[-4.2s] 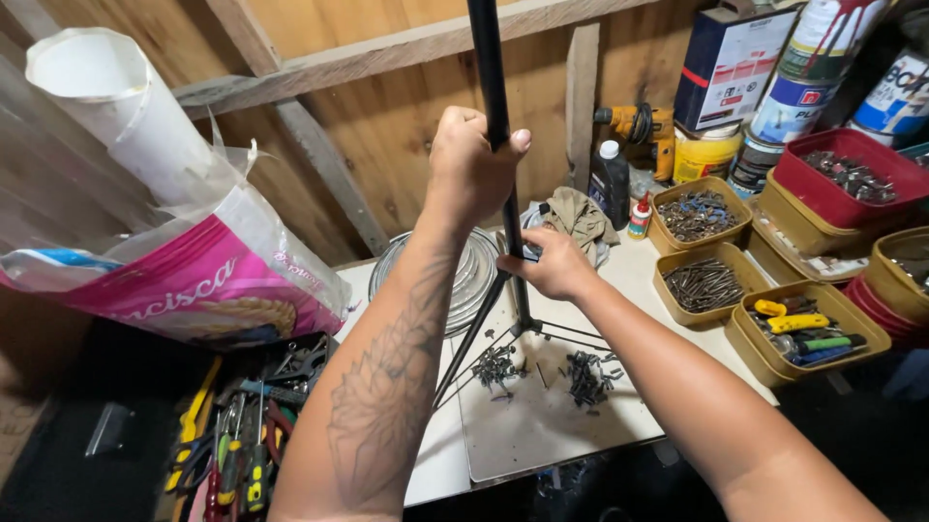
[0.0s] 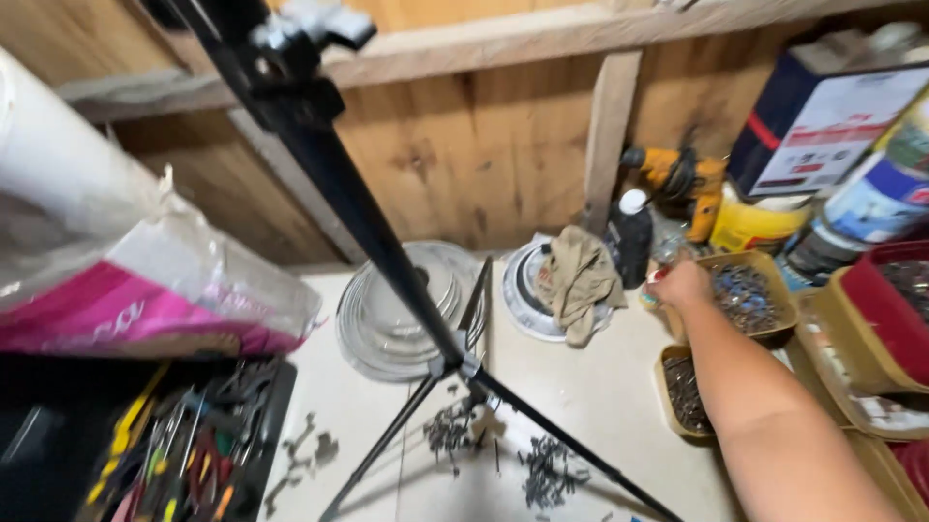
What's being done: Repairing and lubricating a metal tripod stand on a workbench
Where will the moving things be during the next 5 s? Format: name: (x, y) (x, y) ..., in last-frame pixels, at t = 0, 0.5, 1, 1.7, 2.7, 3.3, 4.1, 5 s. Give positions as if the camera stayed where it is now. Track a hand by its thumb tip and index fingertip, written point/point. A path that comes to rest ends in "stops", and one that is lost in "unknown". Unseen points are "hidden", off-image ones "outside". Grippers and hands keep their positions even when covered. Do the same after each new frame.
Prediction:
black metal tripod stand: (459, 360) (459, 360) (459, 360) (459, 360) (496, 472) (503, 493) outside (515, 442)
small oil bottle with red nozzle: (653, 289) (653, 287) (642, 302) outside (394, 374) (411, 336) (380, 409) (340, 471)
right hand: (644, 285)/(677, 253) (648, 288)/(664, 262) (643, 313)/(671, 265) outside/(496, 414) (470, 479)/(494, 438) (486, 520)/(506, 490) outside (419, 487)/(445, 457)

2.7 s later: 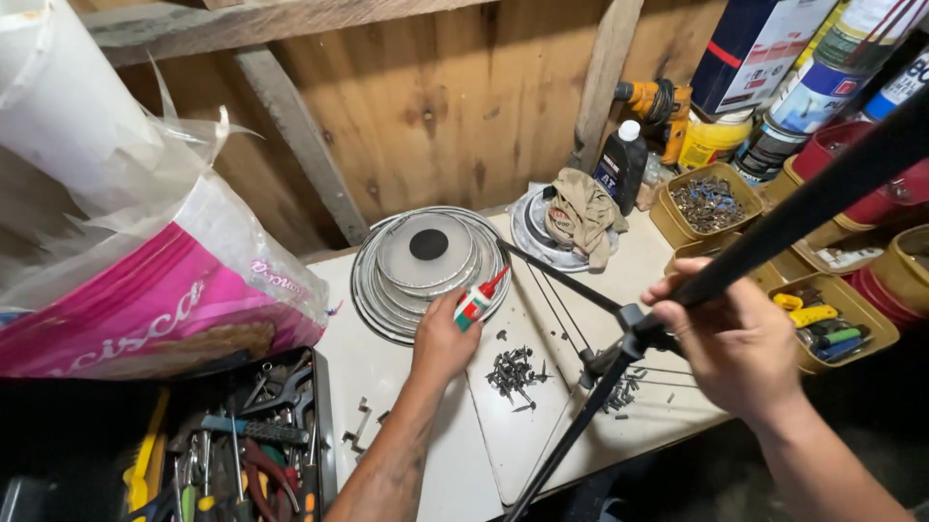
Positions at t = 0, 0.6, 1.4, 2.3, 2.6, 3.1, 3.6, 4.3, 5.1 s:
black metal tripod stand: (643, 328) (663, 335) (726, 332) (643, 305) (651, 303) (653, 299) (656, 308) (631, 300) (590, 299)
small oil bottle with red nozzle: (475, 304) (473, 270) (460, 349) (452, 393) stops
left hand: (478, 324)/(462, 287) (474, 292)/(463, 259) (465, 364)/(455, 338) (583, 443)/(563, 378) (580, 446)/(579, 416) (588, 442)/(581, 419) (609, 369)/(582, 397) (607, 381)/(590, 405) (568, 418)/(560, 403)
right hand: (663, 312)/(678, 270) (698, 330)/(712, 298) (798, 302)/(845, 270) (690, 285)/(707, 252) (715, 279)/(728, 253) (777, 231)/(719, 210) (755, 243)/(721, 226) (696, 394)/(661, 352) (662, 403)/(647, 395)

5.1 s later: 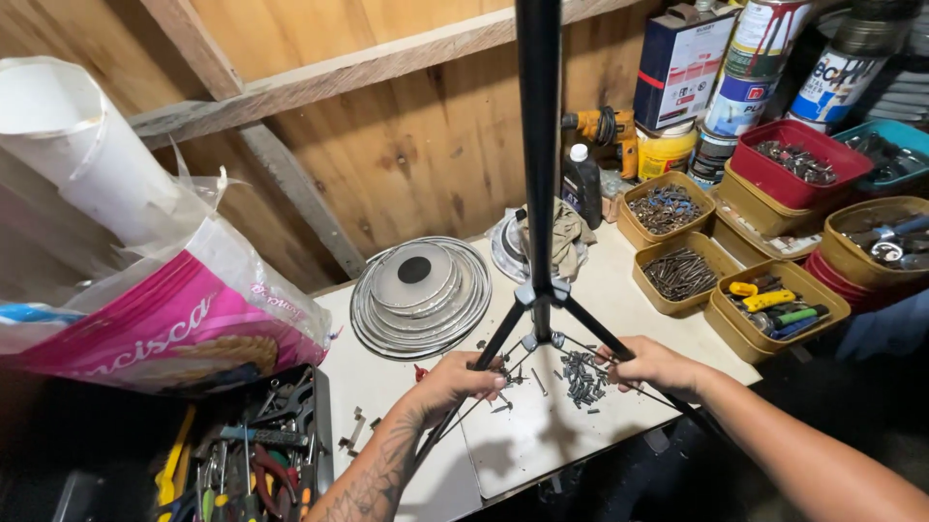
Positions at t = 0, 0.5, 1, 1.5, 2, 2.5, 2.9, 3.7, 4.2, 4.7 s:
black metal tripod stand: (541, 291) (532, 210) (525, 193) (528, 211) (656, 202) (748, 178) (699, 172) (646, 200) (638, 201) (594, 208)
left hand: (506, 382)/(507, 376) (528, 311)/(516, 341) (526, 287)/(510, 313) (532, 309)/(521, 325) (634, 360)/(573, 228) (683, 309)/(640, 194) (658, 299)/(620, 204) (615, 329)/(609, 230) (589, 237)/(592, 286) (584, 229)/(591, 269)
right hand: (606, 374)/(596, 371) (565, 315)/(586, 333) (528, 305)/(557, 301) (548, 319)/(559, 300) (617, 323)/(626, 304) (716, 283)/(685, 255) (650, 281)/(655, 296) (649, 283)/(637, 299) (685, 247)/(627, 284) (659, 216)/(600, 278)

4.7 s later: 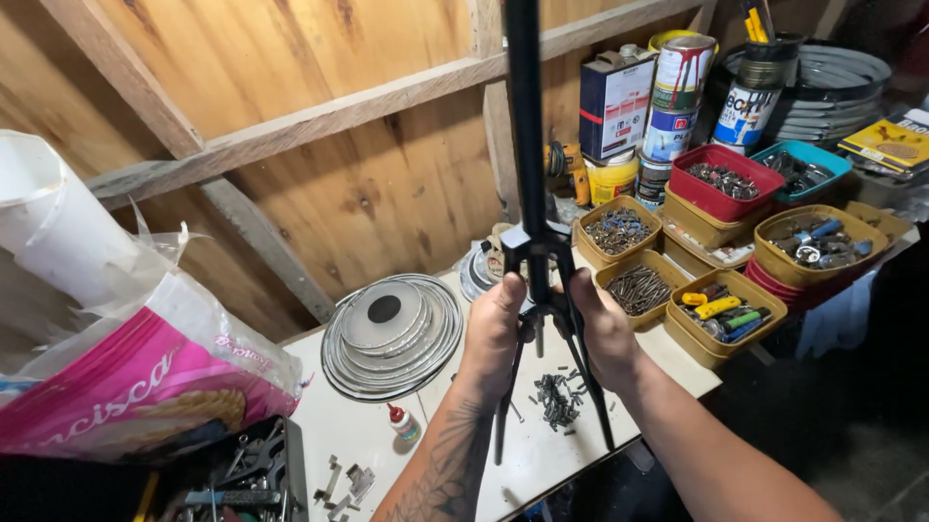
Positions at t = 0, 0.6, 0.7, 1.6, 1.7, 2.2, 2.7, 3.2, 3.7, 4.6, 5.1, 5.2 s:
black metal tripod stand: (536, 244) (545, 230) (569, 229) (788, 315) (789, 316) (808, 329) (827, 331) (852, 339) (817, 347) (821, 334) (835, 345) (843, 343)
left hand: (529, 263)/(541, 299) (520, 263)/(549, 290) (532, 276)/(551, 304) (605, 447)/(559, 308) (604, 445)/(567, 309) (592, 455)/(543, 317) (499, 441)/(446, 369) (496, 456)/(450, 382) (562, 445)/(506, 344) (578, 424)/(569, 318) (565, 451)/(533, 322) (551, 453)/(524, 323)
right hand: (591, 248)/(548, 308) (580, 269)/(549, 306) (577, 271)/(558, 302) outside outside outside outside outside outside outside outside outside

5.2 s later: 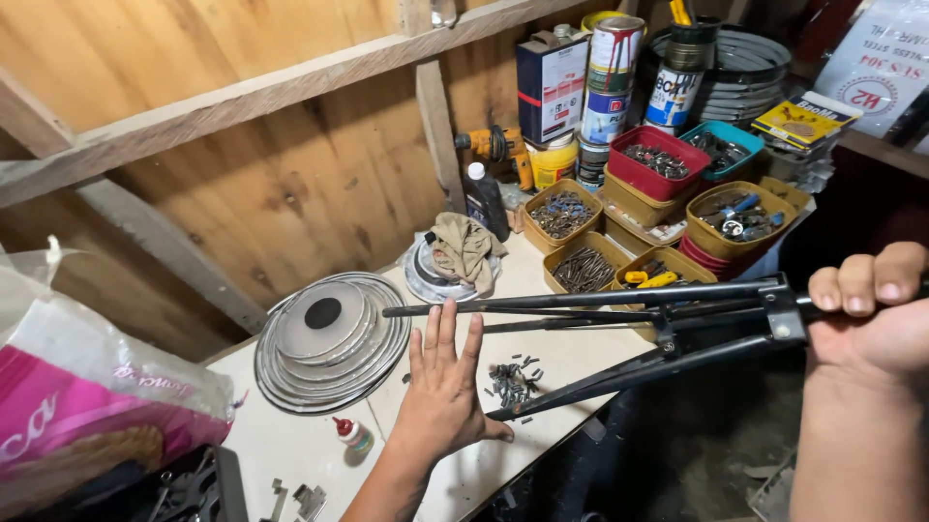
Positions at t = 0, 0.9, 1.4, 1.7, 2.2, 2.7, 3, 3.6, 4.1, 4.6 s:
black metal tripod stand: (780, 312) (748, 315) (674, 286) (661, 280) (644, 274) (644, 272) (733, 277) (754, 316) (749, 318) (743, 314)
left hand: (513, 444)/(477, 316) (576, 361)/(538, 301) (646, 273)/(600, 270) (662, 248)/(626, 279) (631, 248)/(610, 267) (599, 260)/(592, 267) (612, 411)/(587, 336) (625, 425)/(587, 308) (603, 421)/(595, 303) (595, 420)/(590, 304)
right hand: outside/(914, 284) outside/(901, 263) (826, 191)/(750, 210) (796, 180)/(716, 201) (770, 154)/(679, 182) (776, 143)/(674, 179) outside/(797, 205) outside/(909, 277) outside/(913, 293) (928, 257)/(900, 291)

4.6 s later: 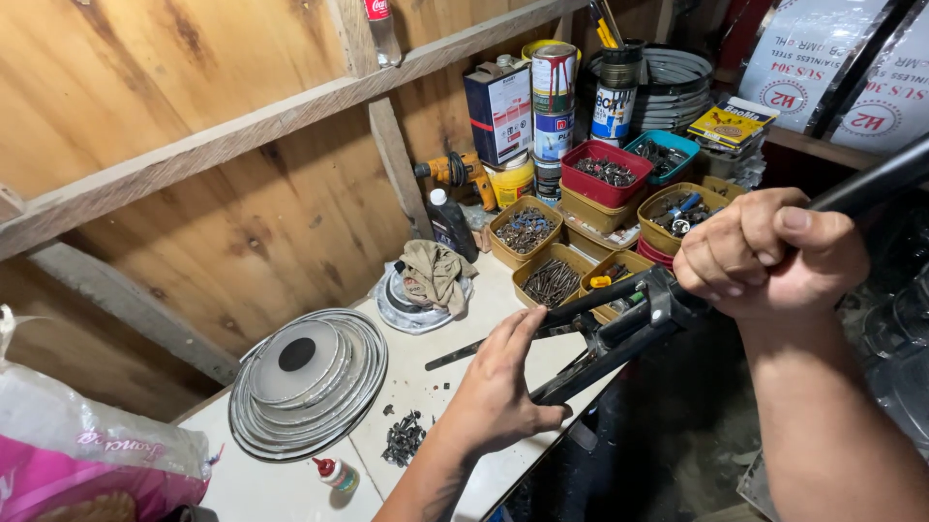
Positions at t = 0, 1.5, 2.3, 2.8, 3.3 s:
black metal tripod stand: (666, 297) (681, 279) (638, 328) (625, 305) (679, 330)
left hand: (560, 416)/(543, 307) (538, 444)/(493, 302) (610, 374)/(555, 369) (604, 359)/(554, 348) (520, 442)/(474, 381)
right hand: (784, 228)/(776, 260) (839, 185)/(803, 234) (802, 311)/(771, 333) (779, 226)/(735, 240) (817, 274)/(819, 287)

